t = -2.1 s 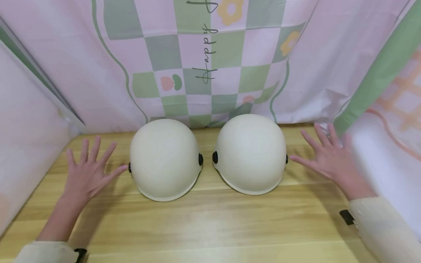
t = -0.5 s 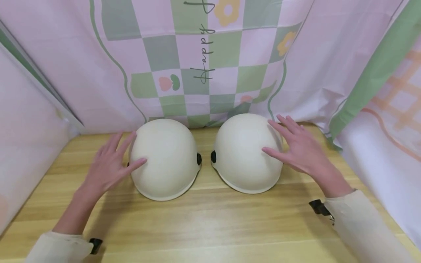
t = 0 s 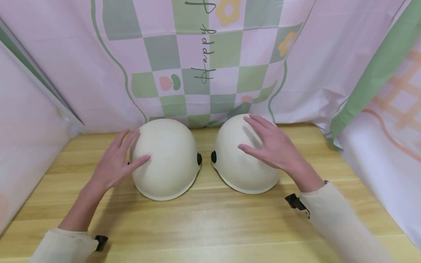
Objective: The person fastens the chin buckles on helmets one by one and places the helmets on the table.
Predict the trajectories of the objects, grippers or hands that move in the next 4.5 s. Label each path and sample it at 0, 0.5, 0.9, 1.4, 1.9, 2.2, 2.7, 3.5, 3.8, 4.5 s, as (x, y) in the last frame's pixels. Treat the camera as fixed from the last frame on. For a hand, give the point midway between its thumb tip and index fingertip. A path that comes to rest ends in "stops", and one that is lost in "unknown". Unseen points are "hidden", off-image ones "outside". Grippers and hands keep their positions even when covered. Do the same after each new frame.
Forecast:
cream helmet with chin strap: (164, 159) (164, 159) (164, 159) (164, 159) (164, 159) (164, 159) (163, 159) (162, 154) stops
left hand: (152, 143) (150, 142) (149, 142) (148, 143) (146, 145) (147, 145) (145, 145) (140, 146) (138, 145) (136, 145)
right hand: (251, 131) (223, 136) (206, 143) (197, 144) (195, 145) (195, 145) (196, 146) (198, 139) (200, 136) (202, 129)

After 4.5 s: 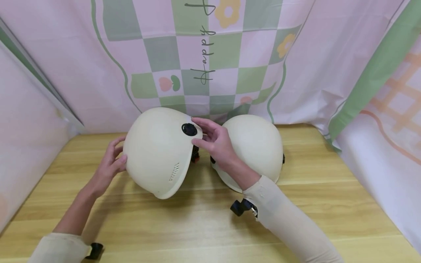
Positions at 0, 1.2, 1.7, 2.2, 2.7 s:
cream helmet with chin strap: (160, 151) (160, 152) (157, 153) (156, 154) (151, 152)
left hand: (136, 145) (145, 140) (149, 140) (156, 139) (139, 137)
right hand: (201, 130) (195, 124) (186, 127) (182, 130) (197, 143)

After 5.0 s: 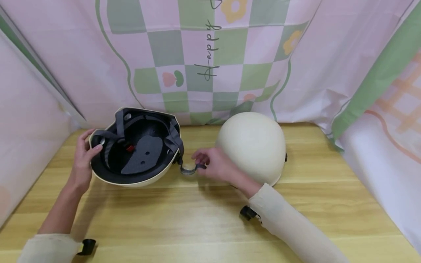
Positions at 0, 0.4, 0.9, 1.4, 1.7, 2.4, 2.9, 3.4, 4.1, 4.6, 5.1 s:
cream helmet with chin strap: (135, 148) (140, 150) (150, 151) (150, 151) (151, 151) (150, 152) (147, 152) (150, 154) stops
left hand: (107, 138) (115, 146) (124, 146) (123, 144) (125, 139) (140, 151) (139, 151) (143, 144) (145, 141) (143, 143) (144, 138)
right hand: (205, 165) (207, 147) (212, 130) (205, 140) (207, 134) (197, 138) (191, 145) (187, 144) (173, 135) (164, 118) (161, 118)

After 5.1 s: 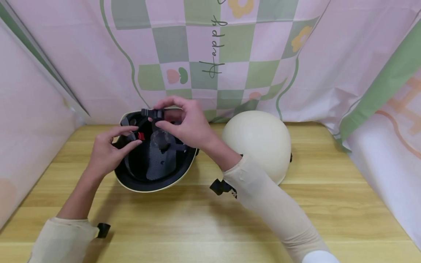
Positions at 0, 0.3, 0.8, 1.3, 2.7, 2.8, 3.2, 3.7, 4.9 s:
right hand: (165, 117) (169, 129) (168, 138) (168, 138) (164, 143) (164, 142) (165, 138) (166, 139) (163, 143)

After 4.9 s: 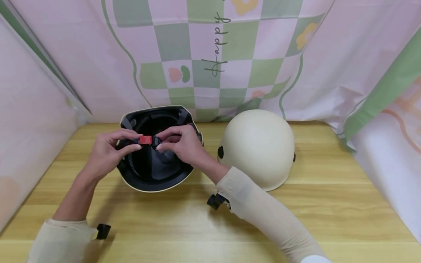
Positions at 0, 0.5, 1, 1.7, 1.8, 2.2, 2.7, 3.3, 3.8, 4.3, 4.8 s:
left hand: (150, 142) (151, 142) (154, 143) (156, 144) (153, 142) (138, 133) (137, 130) (139, 131) (139, 131) (133, 127) (126, 125)
right hand: (165, 143) (166, 143) (168, 145) (175, 138) (180, 132) (196, 122) (199, 124) (199, 127) (199, 132) (204, 135) (204, 143)

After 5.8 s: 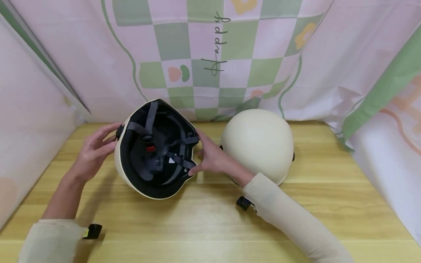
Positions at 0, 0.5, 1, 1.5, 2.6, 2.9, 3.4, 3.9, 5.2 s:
left hand: (128, 134) (132, 135) (133, 137) (134, 137) (134, 138) (134, 138) (135, 138) (134, 139) (137, 144)
right hand: (200, 149) (200, 149) (201, 153) (199, 153) (158, 118) (159, 117) (168, 112) (184, 111) (212, 131)

